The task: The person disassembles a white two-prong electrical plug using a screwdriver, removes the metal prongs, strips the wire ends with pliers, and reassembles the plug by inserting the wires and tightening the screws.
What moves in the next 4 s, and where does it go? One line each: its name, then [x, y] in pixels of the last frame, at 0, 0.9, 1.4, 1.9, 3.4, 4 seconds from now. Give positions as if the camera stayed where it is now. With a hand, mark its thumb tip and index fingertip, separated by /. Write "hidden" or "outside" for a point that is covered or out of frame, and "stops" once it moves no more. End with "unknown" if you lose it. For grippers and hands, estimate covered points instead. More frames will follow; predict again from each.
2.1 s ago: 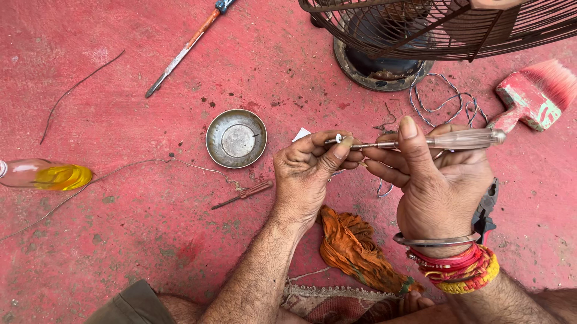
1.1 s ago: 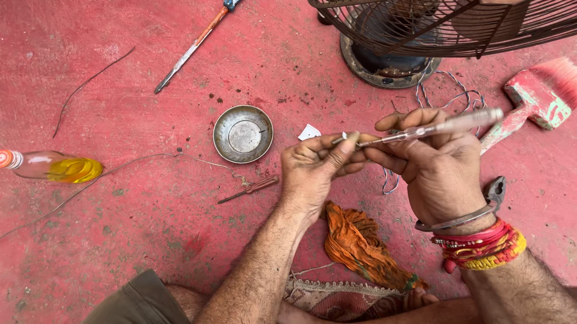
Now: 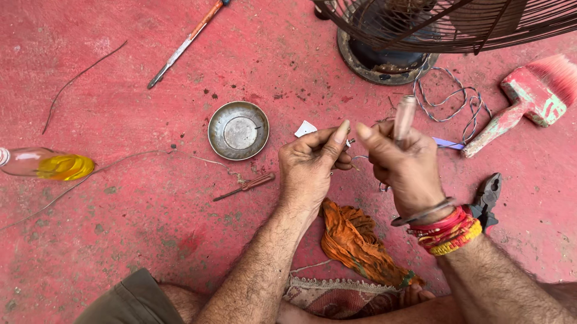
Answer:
clear-handled tester screwdriver: [403, 121] [384, 126] [381, 126] [435, 111] [413, 125] [438, 119]
white plug insert with two metal prongs: [348, 143] [347, 142] [346, 142] [340, 139] [337, 139] [343, 138]
twisted electrical wire: [446, 104] [450, 105] [451, 103] [452, 86] [448, 90] [443, 89]
left hand: [345, 131]/[347, 132] [344, 131]/[347, 132] [343, 132]/[345, 132] [333, 129]/[343, 128] [329, 127]/[338, 124] [335, 130]/[345, 128]
right hand: [369, 136]/[369, 142] [359, 139]/[352, 139] [355, 143]/[349, 141] [428, 104]/[402, 108] [396, 122]/[412, 99] [419, 108]/[412, 107]

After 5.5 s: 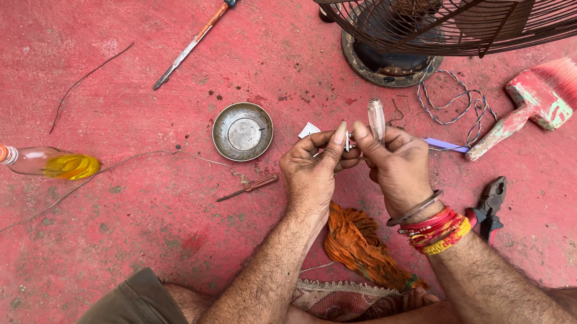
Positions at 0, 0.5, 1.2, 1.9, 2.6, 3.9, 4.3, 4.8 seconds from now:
clear-handled tester screwdriver: [377, 124] [376, 124] [373, 124] [367, 131] [340, 124] [370, 158] stops
white plug insert with two metal prongs: [347, 141] [347, 142] [344, 142] [340, 140] hidden [345, 164] [365, 162] [362, 165]
twisted electrical wire: [450, 106] [449, 105] [448, 107] [449, 107] [451, 110] [468, 119] [478, 114] [464, 128]
left hand: [340, 131]/[342, 138] [341, 133]/[342, 139] [337, 133]/[339, 138] [335, 133]/[332, 135] [300, 127]/[300, 128] [337, 161]/[338, 158] [349, 140]/[353, 149] [377, 141]/[380, 142]
right hand: [359, 129]/[354, 139] [355, 133]/[353, 138] [362, 131]/[354, 135] [352, 145]/[347, 145] [343, 134]/[342, 119] [364, 197]/[366, 191] [371, 169]/[374, 162] [398, 147]/[398, 134]

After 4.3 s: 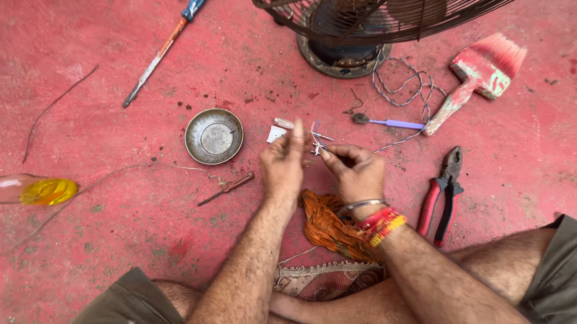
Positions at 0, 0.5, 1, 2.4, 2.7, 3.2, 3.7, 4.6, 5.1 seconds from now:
twisted electrical wire: [406, 92] [398, 106] [415, 103] [397, 98] [410, 92] [403, 79] [394, 77] [391, 81] [390, 83]
red and black pliers: [445, 185] [445, 185] [445, 185] [426, 172] [366, 178] [335, 164] [328, 165] stops
left hand: [300, 129]/[307, 137] [326, 127]/[329, 128] [344, 122]/[346, 129] [302, 120]/[303, 128] [299, 113]/[299, 120] [294, 106]/[299, 117] [295, 109]/[303, 117] stops
right hand: [324, 154]/[327, 147] [344, 130]/[343, 119] [357, 121]/[358, 121] [425, 162]/[417, 167] [357, 214]/[340, 194] [334, 198]/[329, 192] [326, 198]/[326, 197] stops

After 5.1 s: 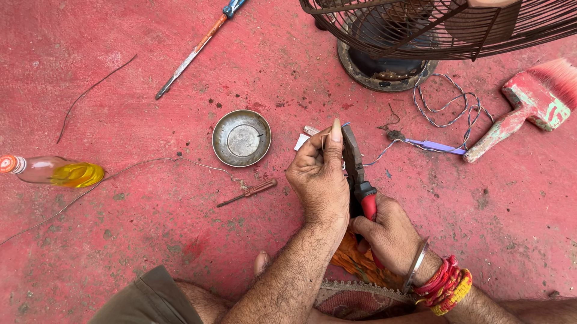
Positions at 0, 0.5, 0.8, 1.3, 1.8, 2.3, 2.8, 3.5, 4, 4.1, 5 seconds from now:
twisted electrical wire: [445, 109] [444, 107] [442, 108] [443, 107] [448, 110] [449, 102] [456, 107] stops
red and black pliers: [362, 187] [362, 185] [359, 186] [362, 186] [379, 174] [347, 191] [379, 178] [406, 188] [363, 203] [359, 208] [354, 202]
left hand: [336, 129]/[342, 135] [331, 129]/[338, 136] [332, 129]/[339, 136] [333, 127]/[339, 137] [330, 128]/[329, 133] [318, 132]/[321, 143] [327, 136]/[328, 138] [345, 147]/[338, 153] [339, 137]/[336, 153] [332, 138]/[332, 151] [333, 139]/[336, 151]
right hand: [354, 223]/[354, 219] [352, 211]/[360, 214] [350, 220]/[354, 217] [350, 205]/[362, 213] [373, 193]/[376, 186] [335, 228]/[337, 235] [384, 201]/[385, 182] [410, 207]/[422, 197] [351, 234]/[346, 231] [348, 239]/[342, 235] [345, 234]/[342, 238]

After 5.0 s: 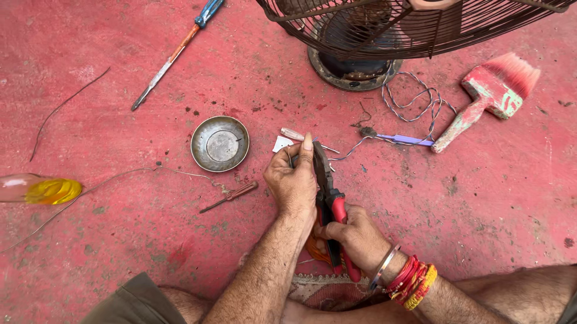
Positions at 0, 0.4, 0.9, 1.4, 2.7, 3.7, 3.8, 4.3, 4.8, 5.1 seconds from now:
twisted electrical wire: [415, 104] [414, 103] [408, 105] [415, 105] [411, 104] [409, 102] [409, 101] [407, 100] stops
red and black pliers: [331, 197] [332, 193] [327, 192] [382, 168] [349, 192] stops
left hand: [308, 138]/[311, 150] [309, 138]/[308, 148] [305, 135]/[305, 145] [316, 143]/[311, 151] [325, 136]/[332, 153] [319, 134]/[325, 150] [319, 134]/[322, 149] [317, 131]/[322, 146] [317, 132]/[319, 147] [320, 135]/[317, 150]
right hand: [325, 228]/[322, 232] [328, 225]/[327, 221] [321, 224]/[319, 223] [393, 181]/[405, 169] [344, 155]/[340, 127] [331, 142]/[327, 140] [334, 141]/[330, 138] [332, 145]/[327, 138] [330, 144]/[324, 139] [331, 145]/[332, 138]

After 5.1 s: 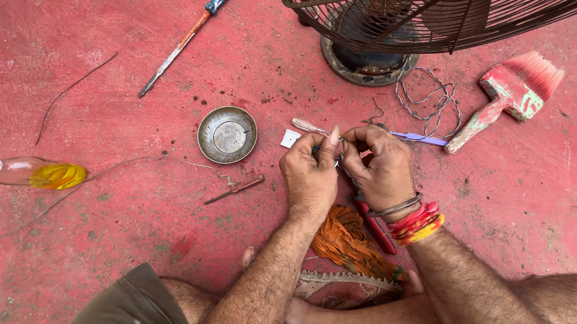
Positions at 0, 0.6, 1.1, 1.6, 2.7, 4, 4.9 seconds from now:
red and black pliers: [363, 201] [363, 201] [374, 195] [355, 195] [346, 192] [352, 190] [384, 196]
left hand: [336, 134]/[332, 149] [333, 134]/[331, 155] [323, 129]/[327, 148] [313, 127]/[321, 134] [327, 135]/[331, 136] [326, 131]/[328, 147] [324, 137]/[325, 147]
right hand: [347, 144]/[349, 138] [369, 140]/[371, 134] [372, 219]/[396, 197] [350, 226]/[348, 222] [339, 217]/[335, 215] [341, 218]/[342, 208] [374, 225]/[374, 223]

